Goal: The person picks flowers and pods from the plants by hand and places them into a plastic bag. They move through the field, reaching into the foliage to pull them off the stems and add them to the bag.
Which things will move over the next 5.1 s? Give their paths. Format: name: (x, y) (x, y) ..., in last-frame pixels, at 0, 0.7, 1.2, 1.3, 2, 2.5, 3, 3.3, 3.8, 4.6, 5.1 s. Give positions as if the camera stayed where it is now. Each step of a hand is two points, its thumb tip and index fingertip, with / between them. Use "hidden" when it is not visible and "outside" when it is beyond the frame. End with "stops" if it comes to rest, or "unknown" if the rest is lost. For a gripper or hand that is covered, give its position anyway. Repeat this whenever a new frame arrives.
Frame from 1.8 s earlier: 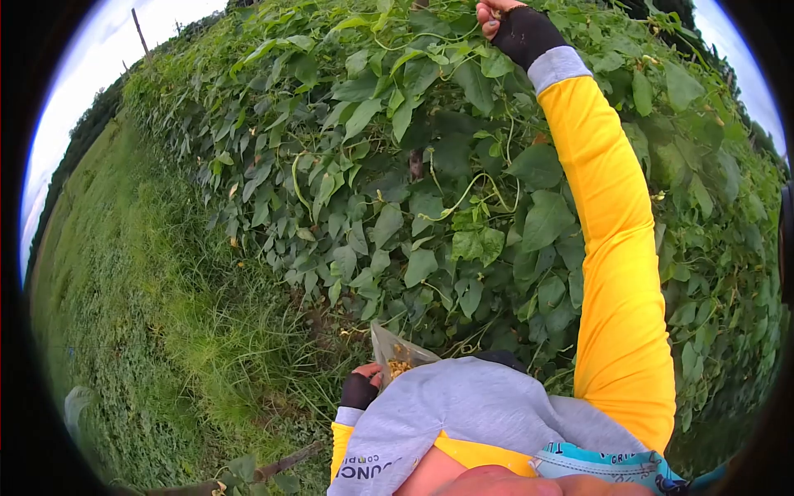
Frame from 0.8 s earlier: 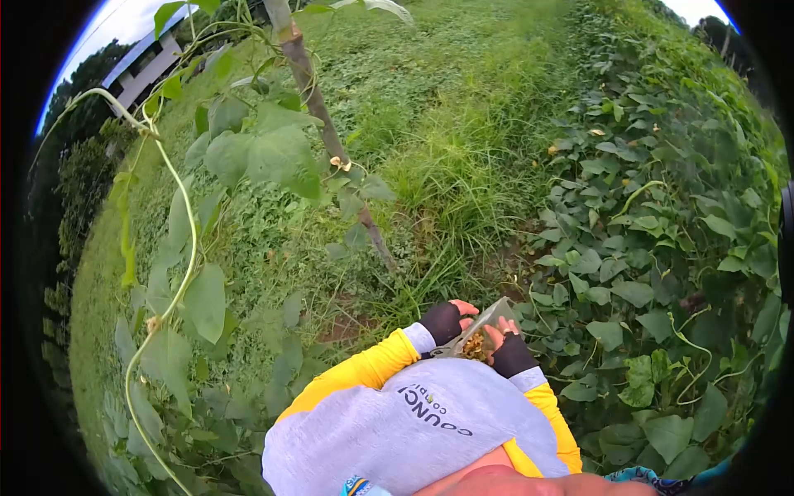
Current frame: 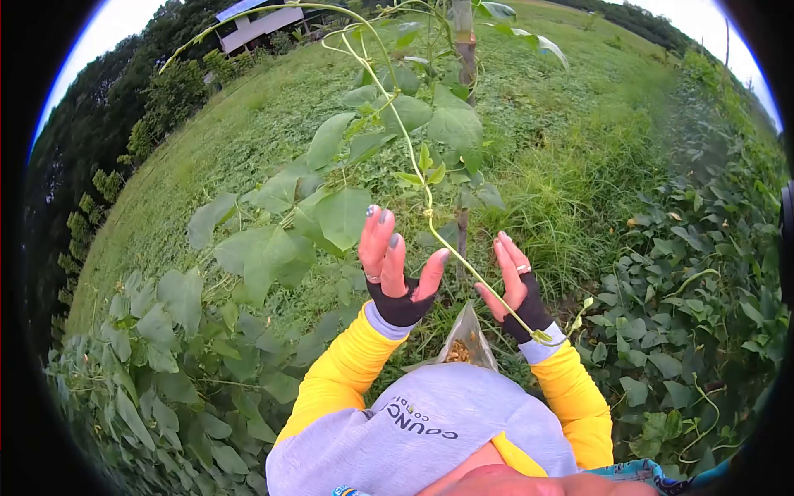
long thin green vine shoot: (429, 217) (217, 138) (168, 79) (187, 91) (206, 154) (180, 139) (160, 155) (165, 163) (159, 144) (158, 160) (147, 171)
left hand: (442, 251)/(413, 226) (188, 186)/(185, 165) (216, 240)/(207, 219) (227, 230)/(210, 208) (191, 190)/(182, 174) (132, 201)/(134, 191) (137, 176)/(137, 171) (144, 214)/(140, 201) (114, 218)/(114, 201) (129, 223)/(127, 218) (112, 235)/(119, 211)
right hand: (483, 286)/(498, 245) (235, 160)/(221, 128) (144, 109)/(165, 93) (169, 117)/(188, 102) (177, 155)/(199, 133) (238, 147)/(246, 146) (504, 319)/(507, 321) (540, 370)/(542, 372) (517, 329)/(518, 330) (432, 268)/(431, 262) (371, 198)/(373, 192)

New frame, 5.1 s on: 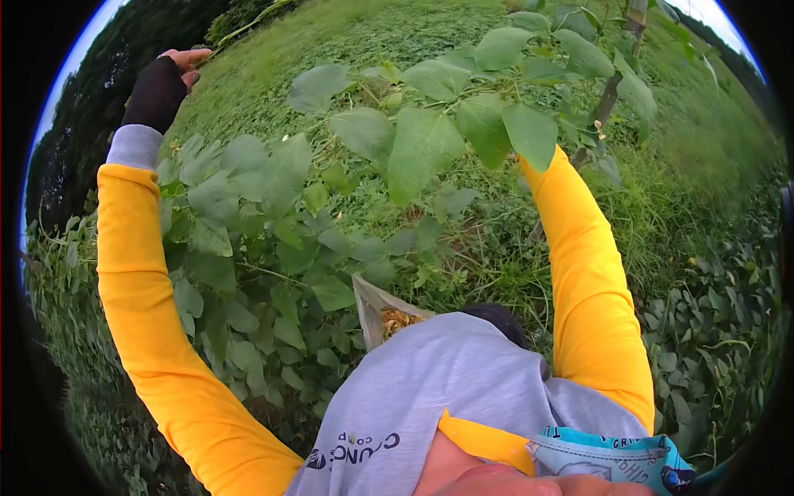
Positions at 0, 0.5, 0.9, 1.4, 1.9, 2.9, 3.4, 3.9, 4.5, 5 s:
long thin green vine shoot: (248, 25) outside stops
curled leafy vine shoot: hidden hidden hidden hidden hidden hidden hidden hidden (234, 130) (173, 207)
left hand: (187, 76)/(206, 49) (173, 115)/(171, 82) (370, 247)/(360, 224) (410, 357)/(402, 346) (435, 352)/(427, 340) (412, 358)/(405, 348) (361, 362)/(356, 351) (305, 396)/(300, 388) (293, 412)/(288, 405) (300, 397)/(295, 389)
right hand: (497, 125)/(499, 120) (515, 126)/(514, 126) (503, 155)/(505, 150) (532, 170)/(530, 168) (491, 268)/(483, 264) (540, 166)/(533, 164) (410, 312)/(401, 305) (321, 88)/(325, 82) (242, 125)/(237, 114) (179, 183)/(169, 181)

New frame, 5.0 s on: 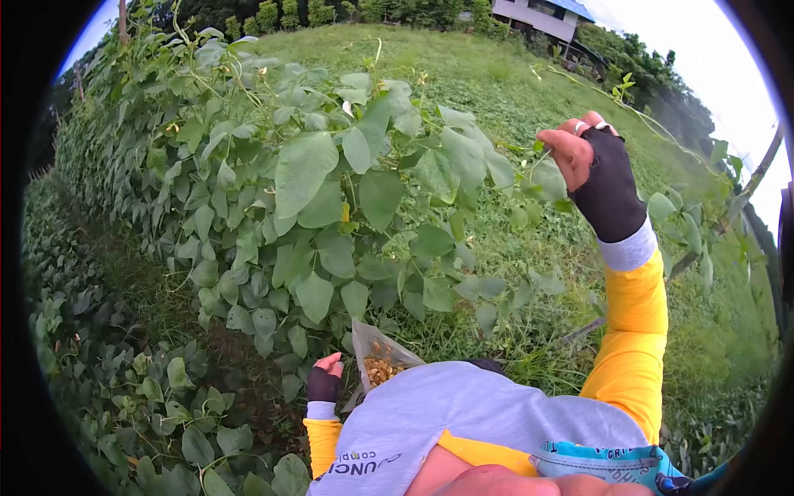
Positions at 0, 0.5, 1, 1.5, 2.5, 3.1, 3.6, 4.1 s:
curled leafy vine shoot: (542, 154) (534, 30) (502, 73) (494, 43) (443, 44) (436, 29) (481, 38) (481, 38)
pale flowering vine tendril: (376, 62) (376, 62) (376, 62) (376, 62) (376, 62) (376, 62) (396, 67) (379, 72)
left hand: (340, 366)/(338, 356) (343, 363)/(341, 353) (341, 406)/(338, 401) (365, 432)/(362, 430) (307, 390)/(307, 388) (271, 385)/(273, 384) (250, 384)/(251, 383) (259, 390)/(260, 389)
right hand: (557, 147)/(549, 136) (537, 36)/(543, 40) (513, 82)/(501, 70) (491, 55)/(492, 43) (458, 51)/(450, 49) (443, 39)/(440, 32) (402, 86)/(400, 82) (375, 97)/(382, 87)

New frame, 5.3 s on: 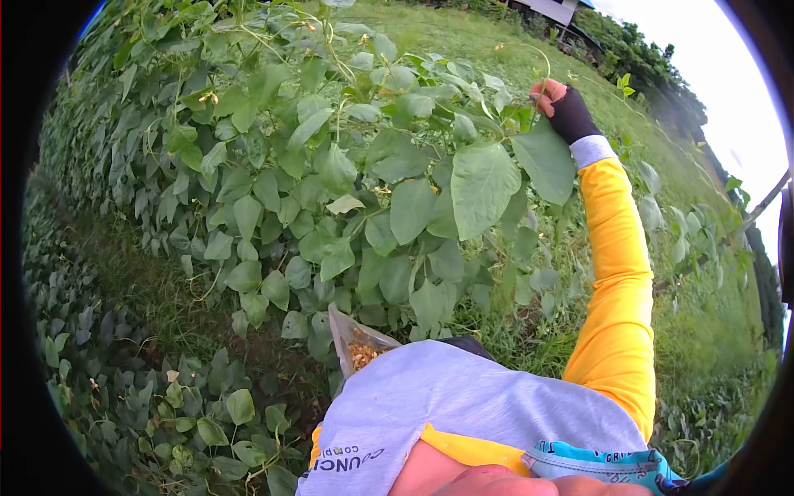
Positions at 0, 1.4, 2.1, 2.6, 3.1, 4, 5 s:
clear plastic bag of picked flowers: (359, 346) (359, 346) (359, 346) (359, 346) (334, 321) (305, 289) (256, 313)
pale flowering vine tendril: (543, 87) (515, 112) (515, 166) (508, 180) (492, 197) hidden hidden
left hand: (326, 411)/(326, 410) (268, 311)/(266, 299) (471, 186)/(476, 178) (493, 194)/(496, 190) (480, 214)/(486, 214) (319, 304)/(318, 301) (212, 297)/(214, 293)
right hand: (538, 95)/(536, 93) (536, 116)/(533, 112) (526, 176)/(522, 169) (514, 207)/(513, 199) (491, 234)/(495, 226) (302, 297)/(296, 291) (217, 94)/(223, 90)

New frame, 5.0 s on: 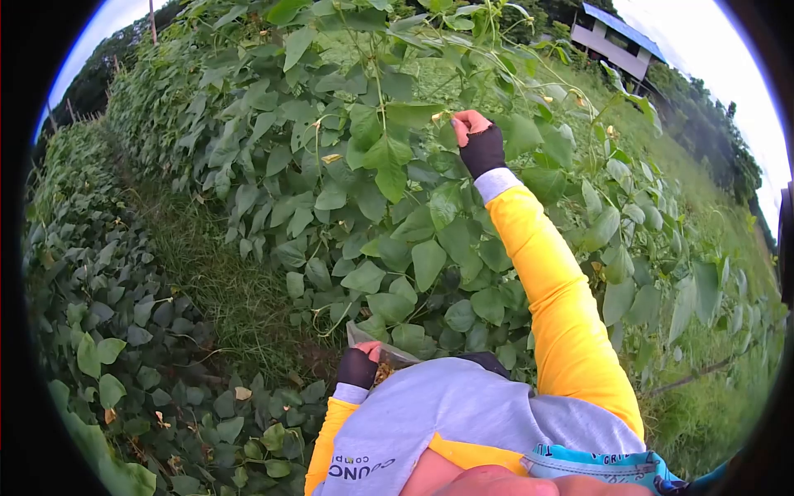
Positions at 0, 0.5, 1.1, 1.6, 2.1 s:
clear plastic bag of picked flowers: (382, 356) (383, 355) (362, 325) stops
left hand: (379, 350)/(378, 344) (379, 348)/(378, 340) (355, 351)/(355, 344) (306, 319)/(308, 313) (284, 277)/(287, 272)
right hand: (454, 121)/(457, 119) (459, 118)/(464, 106) outside outside outside

